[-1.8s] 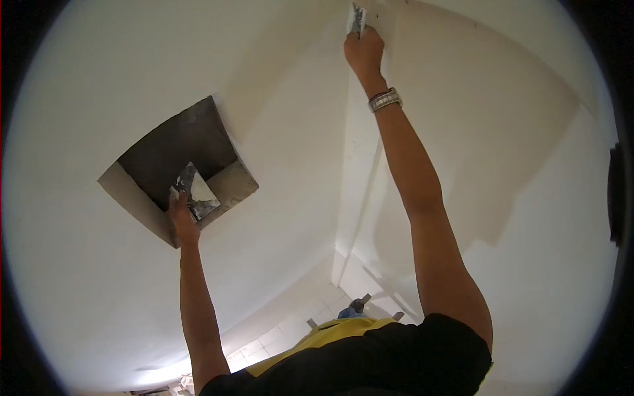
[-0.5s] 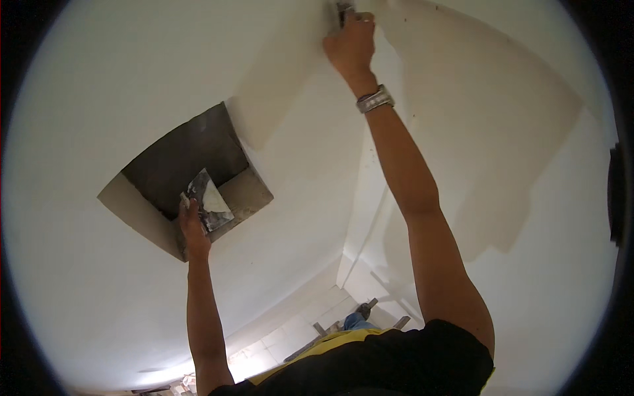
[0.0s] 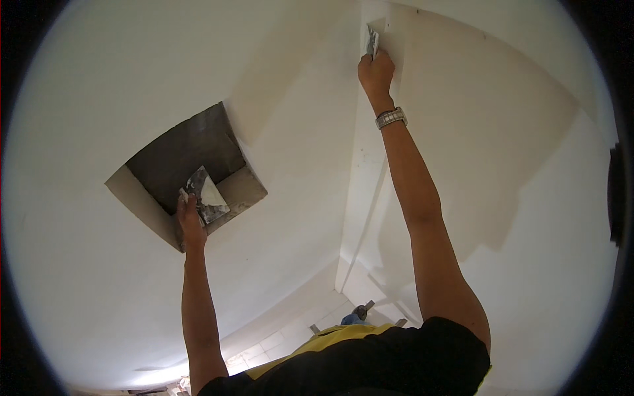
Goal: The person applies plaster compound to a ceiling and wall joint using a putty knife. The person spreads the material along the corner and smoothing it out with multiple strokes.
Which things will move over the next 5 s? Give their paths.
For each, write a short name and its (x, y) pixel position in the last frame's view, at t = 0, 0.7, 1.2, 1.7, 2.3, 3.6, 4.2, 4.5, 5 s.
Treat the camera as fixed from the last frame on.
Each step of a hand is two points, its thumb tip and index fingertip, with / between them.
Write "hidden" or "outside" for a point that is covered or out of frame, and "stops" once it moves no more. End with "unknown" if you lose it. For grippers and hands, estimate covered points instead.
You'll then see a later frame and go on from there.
dark metal putty blade: (371, 42) (349, 49) (368, 62) (353, 60) (349, 54) (285, 99) (374, 27) (367, 25) (334, 25)
right hand: (368, 56)/(372, 55) (342, 67)/(354, 54) (362, 77)/(365, 69) (346, 77)/(350, 70) (341, 70)/(350, 58) (296, 117)/(300, 93) (367, 43)/(372, 40) (363, 42)/(369, 41) (328, 49)/(340, 31)

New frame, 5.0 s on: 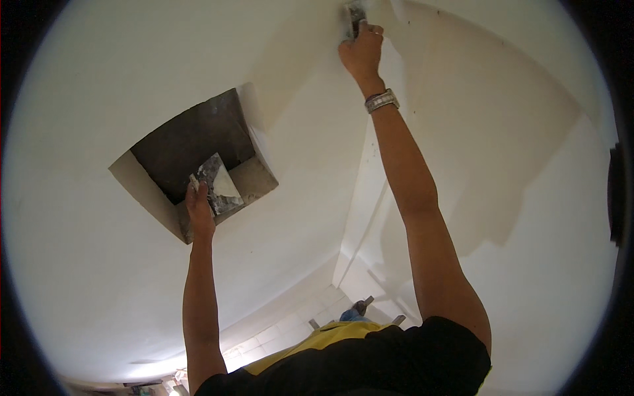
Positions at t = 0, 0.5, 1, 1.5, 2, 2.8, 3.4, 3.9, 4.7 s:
dark metal putty blade: (356, 20) (372, 57) (376, 45) (367, 63) (382, 33) (322, 55) (378, 37) (294, 85) (356, 9)
left hand: (203, 184)/(200, 176) (200, 183)/(200, 178) (199, 184)/(200, 178) (200, 184)/(195, 177) (199, 183)/(200, 177) (204, 184)/(204, 175) (199, 186)/(200, 180) (199, 187)/(193, 182) (197, 189)/(189, 184)
right hand: (348, 42)/(360, 26) (364, 72)/(368, 63) (368, 63)/(374, 56) (359, 77)/(366, 64) (373, 48)/(382, 42) (321, 78)/(332, 50) (367, 52)/(376, 37) (313, 101)/(313, 75) (369, 27)/(369, 3)

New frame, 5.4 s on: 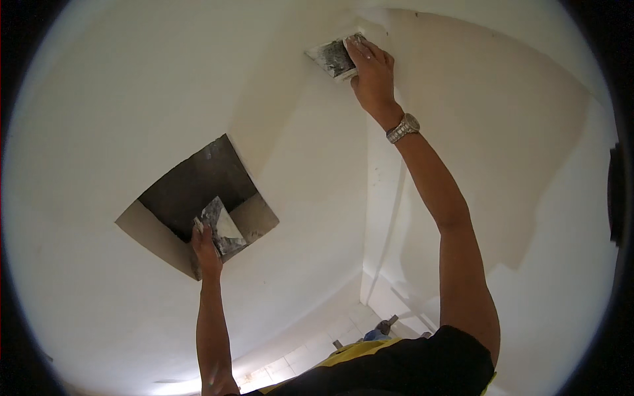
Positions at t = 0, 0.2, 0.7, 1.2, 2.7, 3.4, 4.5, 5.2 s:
dark metal putty blade: (335, 57) (340, 41) (332, 20) (362, 40) (295, 58) (333, 55) (379, 34) (339, 36)
right hand: (357, 70)/(350, 42) (358, 57)/(354, 29) (350, 41)/(348, 15) (360, 55)/(359, 35) (320, 68)/(311, 43) (336, 73)/(331, 50) (373, 49)/(379, 52) (342, 55)/(347, 36)

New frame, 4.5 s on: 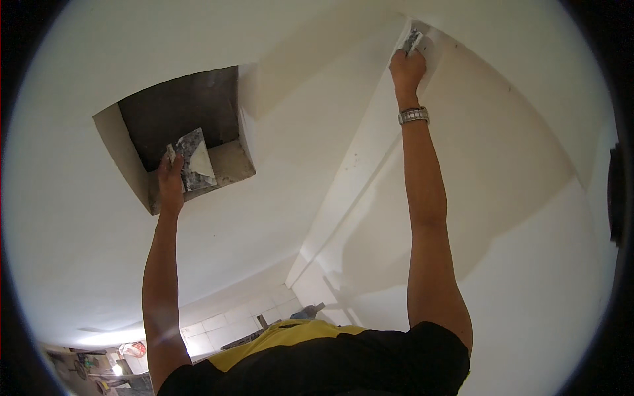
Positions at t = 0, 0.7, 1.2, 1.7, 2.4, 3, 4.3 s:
metal putty blade with plaster patch: (194, 160) (193, 161) (197, 160) (194, 160) (196, 159) (190, 161) (221, 276)
dark metal putty blade: (412, 43) (381, 29) (401, 22) (408, 46) (380, 45) (316, 144) (305, 326)
left hand: (178, 155)/(174, 152) (178, 155)/(178, 150) (180, 156)/(183, 149) (181, 156)/(177, 148) (181, 155)/(183, 149) (176, 165)/(173, 157) (217, 290)/(207, 266)
right hand: (401, 52)/(404, 56) (376, 45)/(387, 32) (387, 38)/(399, 26) (396, 59)/(401, 56) (369, 54)/(385, 38) (309, 156)/(310, 146) (312, 325)/(311, 318)

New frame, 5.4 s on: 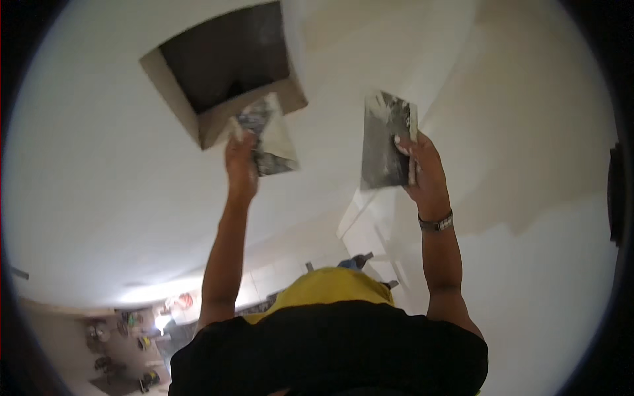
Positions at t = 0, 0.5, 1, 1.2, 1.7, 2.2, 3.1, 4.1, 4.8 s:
metal putty blade with plaster patch: (266, 136) (232, 94) (233, 94) (232, 95) (233, 95) stops
dark metal putty blade: (389, 141) outside outside outside outside outside outside outside outside
left hand: (250, 135)/(253, 129) (220, 90)/(213, 91) (220, 93)/(221, 90) (218, 94)/(215, 93) (222, 93)/(211, 92) (223, 92)/(212, 92) (221, 92)/(218, 89) (227, 91)/(225, 89) (226, 92)/(219, 89)
right hand: (399, 144)/(385, 134) outside outside outside outside outside outside outside outside

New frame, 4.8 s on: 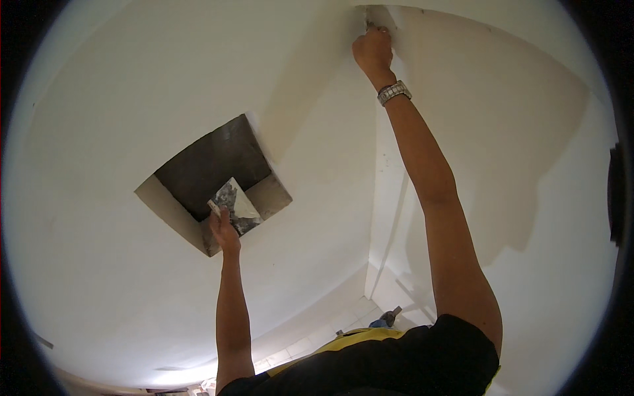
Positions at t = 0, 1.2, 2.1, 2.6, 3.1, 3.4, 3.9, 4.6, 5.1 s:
metal putty blade with plaster patch: (235, 206) (237, 206) (236, 206) (238, 206) (239, 205) (238, 206) (243, 205) (282, 245) (244, 266)
dark metal putty blade: (368, 21) (294, 39) (324, 46) (348, 16) (355, 14) outside outside (282, 197) (384, 221)
left hand: (224, 208)/(218, 203) (224, 208)/(222, 203) (225, 207)/(222, 200) (226, 207)/(226, 199) (228, 205)/(228, 201) (226, 207)/(231, 210) (232, 206)/(231, 200) (262, 244)/(268, 236) (229, 261)/(240, 250)
right hand: (361, 40)/(370, 34) (310, 62)/(311, 37) (332, 61)/(338, 42) (346, 38)/(356, 19) (352, 28)/(356, 17) outside outside (311, 209)/(290, 192) (380, 233)/(371, 219)

